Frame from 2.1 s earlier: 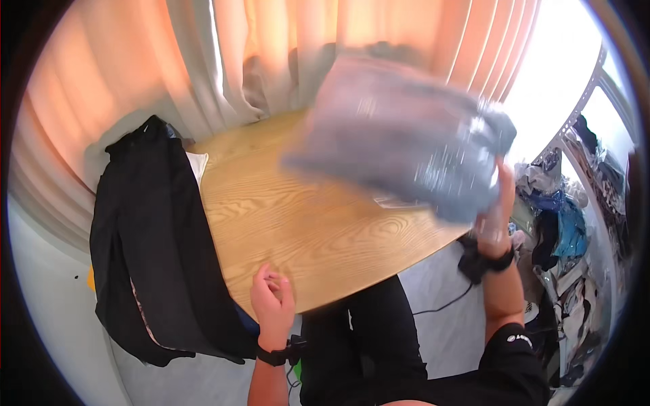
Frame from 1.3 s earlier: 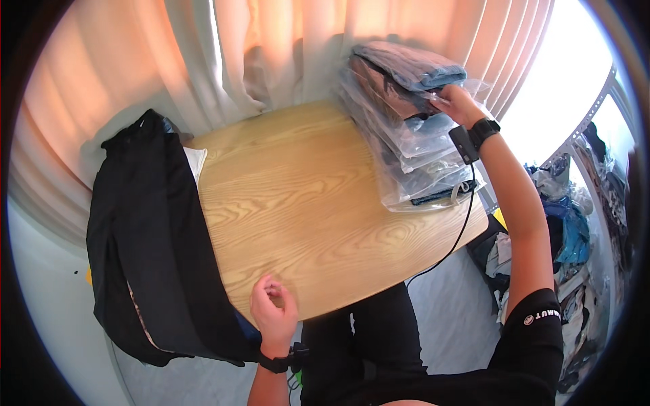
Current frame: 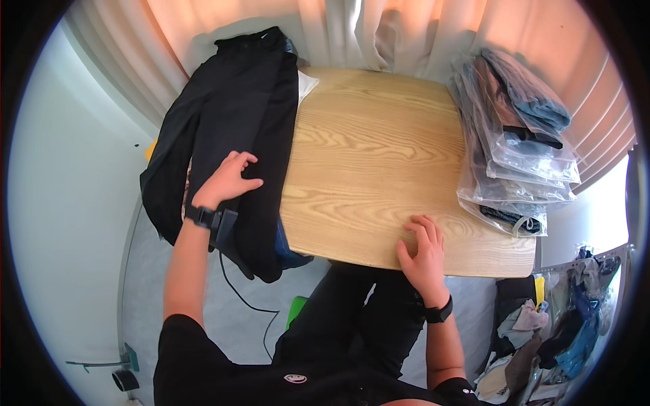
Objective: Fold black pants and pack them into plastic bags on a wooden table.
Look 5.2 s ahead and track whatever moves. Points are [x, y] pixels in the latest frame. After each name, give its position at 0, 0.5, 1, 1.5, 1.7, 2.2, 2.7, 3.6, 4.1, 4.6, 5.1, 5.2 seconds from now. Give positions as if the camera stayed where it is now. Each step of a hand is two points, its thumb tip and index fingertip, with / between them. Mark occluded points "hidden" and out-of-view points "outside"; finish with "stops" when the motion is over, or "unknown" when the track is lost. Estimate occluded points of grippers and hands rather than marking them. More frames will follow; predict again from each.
black jeans: [223, 127] [223, 127] [223, 127] [223, 127] [223, 127] [226, 114] [238, 101] [279, 137] stops
left hand: [258, 178]/[254, 161] [279, 113]/[282, 119] [268, 103]/[276, 100] [270, 103]/[277, 99] [265, 104]/[268, 102] [266, 109]/[255, 109] [231, 115]/[240, 120] [317, 151]/[330, 163] [315, 158]/[316, 164] [315, 134]/[336, 132] [320, 125]/[327, 125] [324, 127]/[326, 129]
right hand: [409, 240]/[413, 225] [328, 227]/[309, 219] [313, 183]/[311, 190] [320, 181]/[325, 164] [299, 212]/[298, 197] [281, 187]/[289, 194] [344, 104]/[318, 112] [355, 107]/[339, 107] [361, 105]/[348, 104] [365, 104]/[352, 102] [360, 106]/[344, 109] [355, 106]/[338, 111]

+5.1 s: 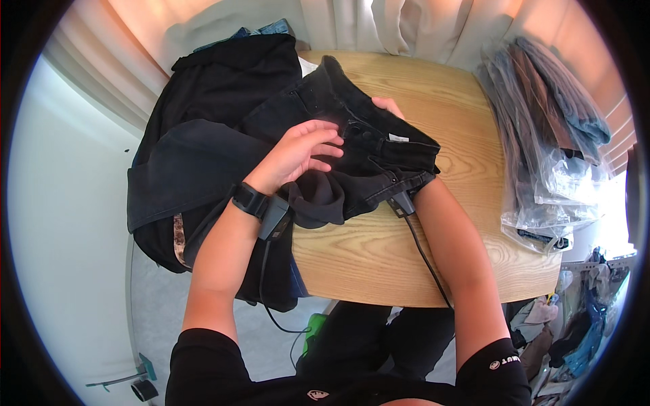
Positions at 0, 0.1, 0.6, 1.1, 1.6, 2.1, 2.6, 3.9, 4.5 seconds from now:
black jeans: [279, 137] [279, 139] [275, 146] stops
left hand: [333, 130]/[340, 127] [339, 131]/[340, 132] [343, 137]/[335, 135] [334, 129]/[326, 135] [324, 131]/[330, 133] [314, 132]/[326, 114] [336, 125]/[335, 118] [334, 133]/[335, 130] [337, 129]/[333, 132]
right hand: [381, 101]/[361, 105] [375, 101]/[354, 108] [369, 105]/[351, 114] [361, 106]/[343, 111] [352, 118]/[337, 112] [377, 100]/[365, 111] [368, 126]/[371, 106] [359, 126]/[358, 110] [358, 125]/[357, 110]

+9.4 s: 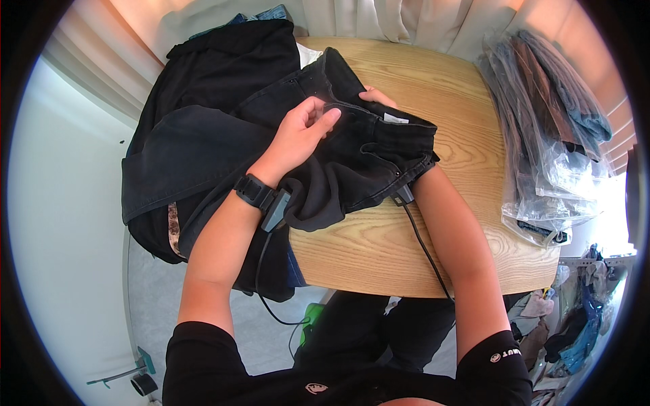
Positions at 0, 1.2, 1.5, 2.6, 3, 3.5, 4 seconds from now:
left hand: [339, 112]/[336, 118] [341, 113]/[331, 123] [343, 114]/[332, 129] [337, 124]/[328, 130] stops

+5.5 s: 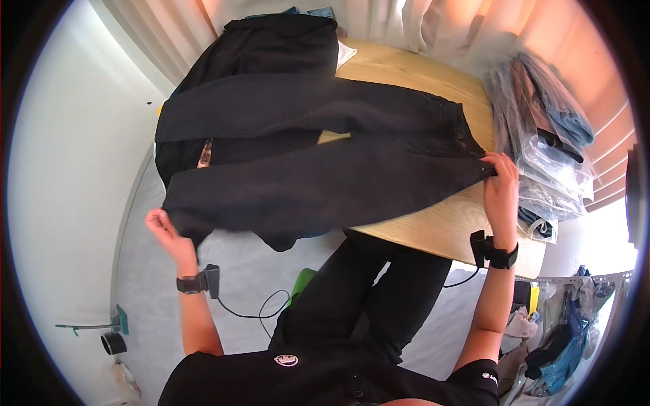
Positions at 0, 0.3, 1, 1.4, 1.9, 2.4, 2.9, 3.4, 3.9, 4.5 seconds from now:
black jeans: [350, 162] [343, 175] [347, 197] [329, 197] [333, 165] [348, 188] [340, 189] [352, 187] [367, 197] [392, 198]
left hand: [167, 210]/[168, 206] [178, 220]/[169, 224] [220, 244]/[231, 240] [120, 167]/[126, 162] [191, 118]/[189, 130] [170, 121]/[166, 122] [194, 122]/[189, 125] [201, 117]/[198, 118] [209, 106]/[205, 111] [203, 106]/[195, 106]
right hand: [493, 178]/[487, 161] [501, 176]/[500, 166] [492, 244]/[494, 236] [509, 222]/[519, 217] [488, 217]/[497, 203] [535, 242]/[548, 227] [517, 242]/[518, 236] [529, 253]/[531, 246] [527, 263]/[522, 265] [526, 249]/[529, 252]

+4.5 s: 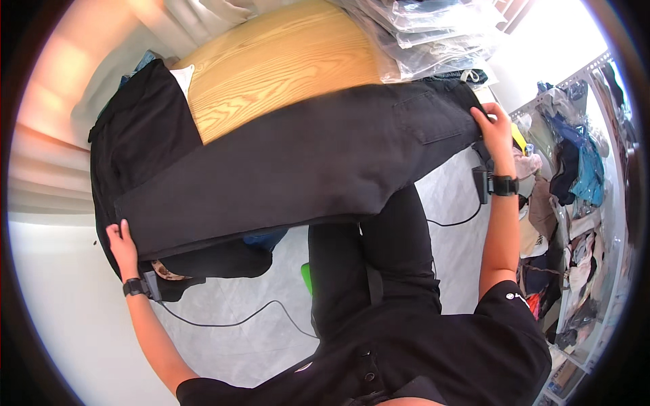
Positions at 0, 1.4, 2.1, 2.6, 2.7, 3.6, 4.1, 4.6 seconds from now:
black jeans: [310, 164] [283, 184] [272, 163] [242, 180] [240, 182] [267, 174] stops
left hand: [125, 220]/[120, 224] [112, 218]/[107, 223] [126, 229]/[131, 238] [128, 225]/[137, 235] [129, 227]/[137, 237] [127, 230]/[130, 231] [158, 185]/[154, 168] [158, 163]/[155, 163]
right hand: [474, 109]/[480, 109] [458, 149]/[459, 150] [437, 161]/[445, 132] [422, 152]/[422, 131] [439, 127]/[454, 100] [462, 111]/[467, 109] [389, 96]/[386, 75] [382, 93]/[387, 88]

